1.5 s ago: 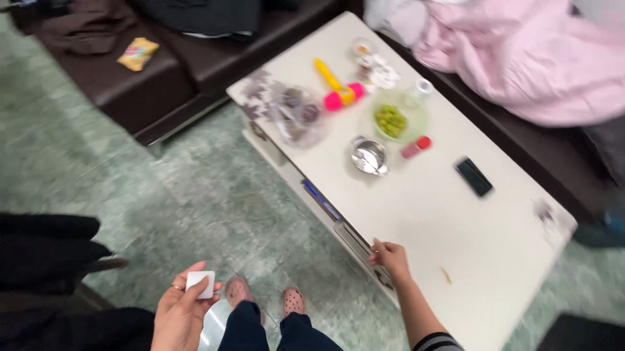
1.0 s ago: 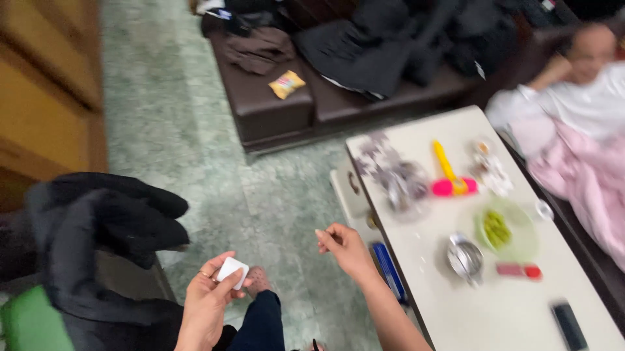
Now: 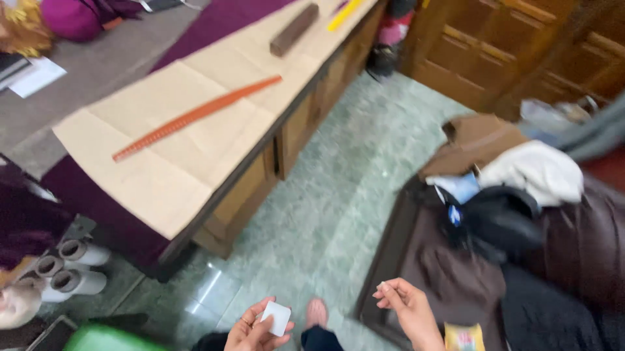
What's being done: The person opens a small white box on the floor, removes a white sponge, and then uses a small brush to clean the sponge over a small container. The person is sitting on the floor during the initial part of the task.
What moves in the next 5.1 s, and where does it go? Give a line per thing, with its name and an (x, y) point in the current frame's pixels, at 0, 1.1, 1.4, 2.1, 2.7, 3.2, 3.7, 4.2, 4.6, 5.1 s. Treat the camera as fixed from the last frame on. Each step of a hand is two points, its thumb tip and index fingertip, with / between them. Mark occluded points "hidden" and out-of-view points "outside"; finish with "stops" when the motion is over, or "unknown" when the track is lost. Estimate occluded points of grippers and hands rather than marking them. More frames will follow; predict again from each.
white square tailor's chalk: (275, 318) (313, 24) (337, 11) (322, 11) outside outside outside outside outside outside
left hand: (270, 319)/(272, 301) (310, 17)/(309, 22) (336, 4)/(332, 11) (323, 8)/(315, 12) outside outside outside outside outside outside
right hand: (385, 286)/(378, 291) (352, 34)/(348, 42) (371, 7)/(367, 15) outside outside outside outside outside outside outside

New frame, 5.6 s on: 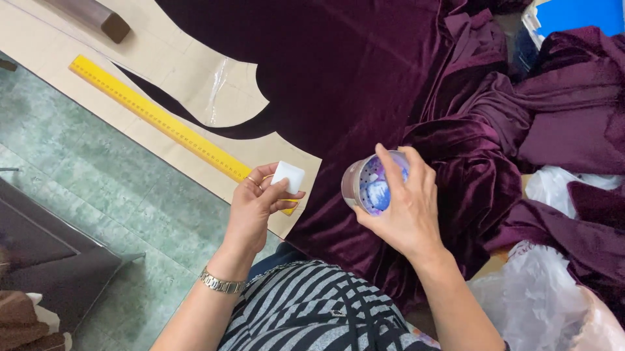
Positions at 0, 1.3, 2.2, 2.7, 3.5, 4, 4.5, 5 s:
white square tailor's chalk: (288, 177) (296, 184) (357, 184) (365, 192) (367, 188) stops
small round container with perforated purple insert: (374, 183) (379, 204) stops
small metal razor blade: hidden (384, 199) (389, 197) (403, 206) (404, 179) (404, 180) (396, 182) (389, 182)
left hand: (287, 182)/(284, 168) (295, 186)/(294, 174) (353, 189)/(357, 173) (367, 201)/(368, 184) (374, 197)/(378, 184) (378, 198)/(375, 187) (377, 196)/(378, 179) (376, 192)/(378, 173)
right hand: (357, 212)/(378, 147) (360, 225)/(388, 157) (384, 205)/(389, 201) (396, 205)/(396, 199) (406, 185)/(408, 178) (404, 187)/(408, 179) (398, 192)/(402, 181) (395, 191)/(397, 184)

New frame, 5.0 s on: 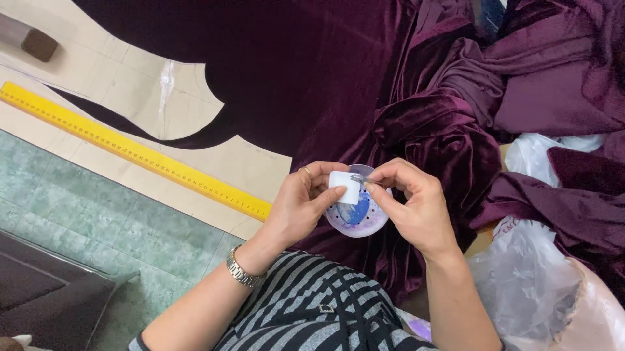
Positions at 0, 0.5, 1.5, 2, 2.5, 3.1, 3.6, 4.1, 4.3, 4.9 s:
small metal razor blade: (359, 178) (353, 196) (350, 205) (357, 179) (352, 198) (353, 195) (354, 184) (355, 192) (358, 180) (358, 179)
right hand: (368, 187)/(368, 180) (364, 203)/(359, 197) (363, 207)/(356, 205) (368, 185)/(365, 180) (365, 203)/(360, 200) (365, 200)/(361, 196) (367, 190)/(362, 188) (367, 198)/(363, 194) (370, 187)/(366, 183) (370, 186)/(366, 182)

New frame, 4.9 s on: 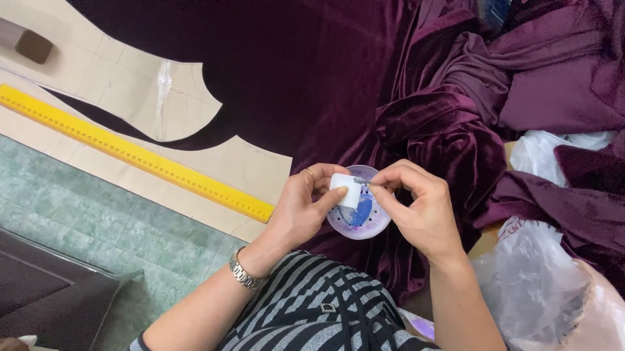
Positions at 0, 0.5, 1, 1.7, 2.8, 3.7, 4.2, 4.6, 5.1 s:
small metal razor blade: (361, 181) (354, 205) (351, 202) (351, 208) (356, 194) (355, 202) (358, 191) (359, 195) (356, 207)
right hand: (373, 188)/(369, 184) (367, 208)/(361, 208) (366, 205)/(360, 204) (365, 211)/(361, 210) (369, 199)/(365, 197) (368, 206)/(362, 206) (370, 196)/(367, 193) (369, 200)/(367, 198) (369, 209)/(365, 208)

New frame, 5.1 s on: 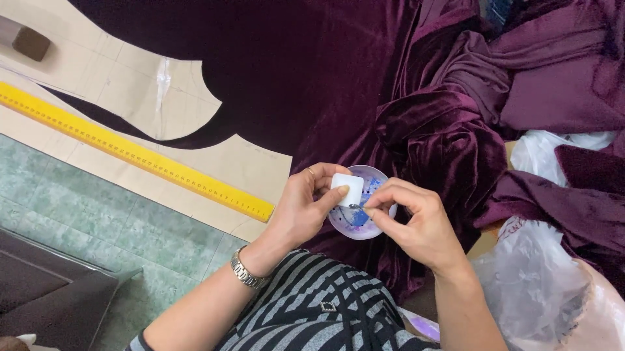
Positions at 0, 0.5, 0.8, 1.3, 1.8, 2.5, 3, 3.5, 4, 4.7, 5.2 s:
white square tailor's chalk: (347, 190) (346, 190) (347, 194) (347, 201) (344, 193) (351, 197) (352, 199) (353, 202) stops
small metal razor blade: (356, 207) (354, 211) (376, 195) (377, 193) (385, 191) (347, 224) (349, 223) (354, 219) (353, 223) (358, 219) (358, 218)
left hand: (349, 189)/(353, 174) (350, 189)/(351, 175) (347, 190)/(361, 177) (339, 210)/(355, 194) (348, 199)/(346, 195) (355, 193)/(356, 192) (356, 196)/(357, 196) stops
right hand: (370, 209)/(365, 208) (368, 214)/(363, 213) (389, 199)/(384, 196) (389, 195)/(382, 189) (393, 194)/(384, 191) (356, 229)/(349, 234) (359, 226)/(349, 229) (364, 226)/(353, 228) (360, 227)/(362, 241) (367, 223)/(357, 228) (368, 224)/(362, 231)

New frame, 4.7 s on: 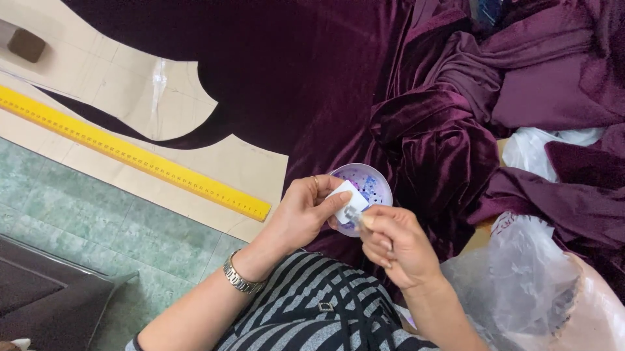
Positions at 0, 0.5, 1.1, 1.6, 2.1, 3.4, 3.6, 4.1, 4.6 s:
small metal razor blade: (353, 215) (353, 215) (348, 220) (348, 219) (346, 220) (354, 213) (345, 220) (363, 204) (355, 210)
right hand: (362, 219)/(353, 224) (363, 220)/(358, 228) (358, 221)/(356, 231) (358, 221)/(358, 235) (356, 223)/(348, 230) (363, 217)/(359, 228) (355, 221)/(353, 232) (371, 211)/(365, 219) (365, 216)/(359, 223)

